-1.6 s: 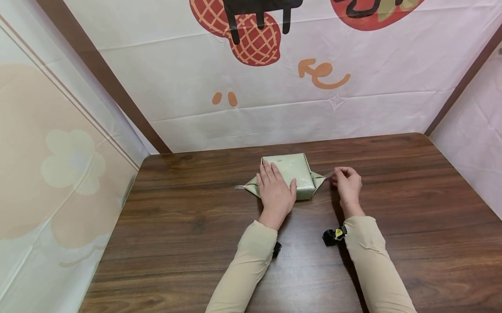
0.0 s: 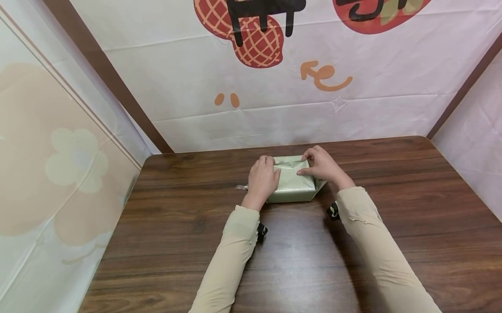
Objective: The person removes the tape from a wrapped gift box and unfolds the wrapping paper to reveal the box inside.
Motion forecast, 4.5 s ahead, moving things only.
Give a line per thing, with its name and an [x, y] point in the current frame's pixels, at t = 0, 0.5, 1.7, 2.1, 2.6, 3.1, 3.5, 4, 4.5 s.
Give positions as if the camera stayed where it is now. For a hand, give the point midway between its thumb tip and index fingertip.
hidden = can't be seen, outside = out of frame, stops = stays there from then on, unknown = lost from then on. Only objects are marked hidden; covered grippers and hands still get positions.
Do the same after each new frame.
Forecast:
green wrapping paper with peach underside: [289, 180] [288, 181] [290, 199] [285, 207] [290, 211] stops
left hand: [266, 166] [266, 168] [277, 215] [283, 245] [272, 230] unknown
right hand: [291, 168] [291, 170] [292, 180] [298, 200] [298, 224] [304, 240] [303, 221] [289, 192] [289, 177]

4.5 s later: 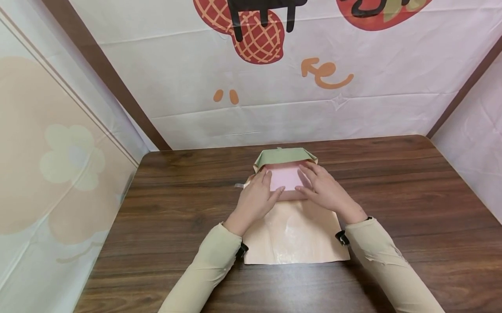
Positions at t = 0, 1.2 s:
left hand: [266, 178] [252, 165]
right hand: [289, 176] [294, 154]

